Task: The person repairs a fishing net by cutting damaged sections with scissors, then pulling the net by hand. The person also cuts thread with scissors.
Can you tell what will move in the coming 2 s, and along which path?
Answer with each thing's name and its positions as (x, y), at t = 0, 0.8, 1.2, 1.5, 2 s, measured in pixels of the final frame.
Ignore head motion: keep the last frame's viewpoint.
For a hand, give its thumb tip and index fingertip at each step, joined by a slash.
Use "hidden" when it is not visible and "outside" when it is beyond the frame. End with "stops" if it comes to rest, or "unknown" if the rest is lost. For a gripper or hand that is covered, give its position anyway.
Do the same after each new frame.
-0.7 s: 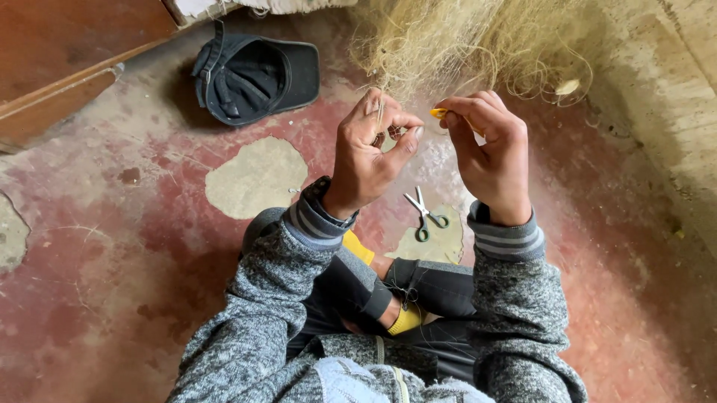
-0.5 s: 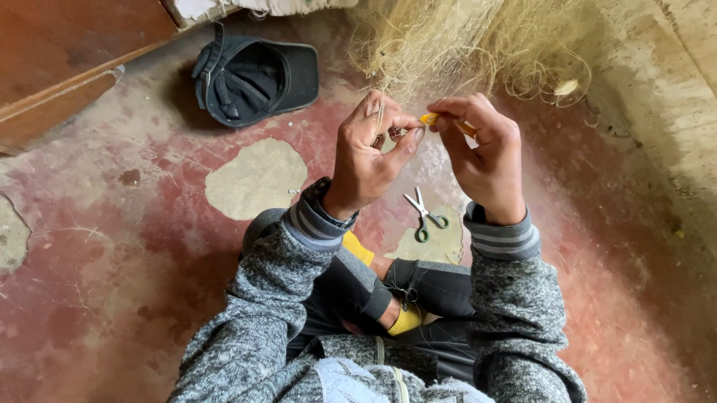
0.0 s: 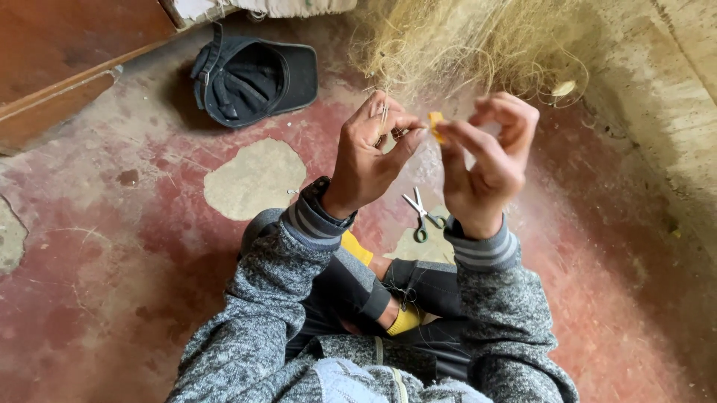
yellow netting needle: (438, 127) (489, 176) (482, 191) (437, 219) (425, 235)
pale yellow fishing net: (446, 46) (451, 48) (450, 46) (458, 49) (463, 53)
left hand: (422, 126)/(421, 129) (416, 129)/(419, 128) (416, 126)/(420, 128) (422, 138)/(427, 139) (429, 137)/(427, 144)
right hand: (449, 131)/(448, 122) (464, 173)/(459, 166) (466, 188)/(458, 168) (426, 215)/(412, 203) (421, 226)/(402, 217)

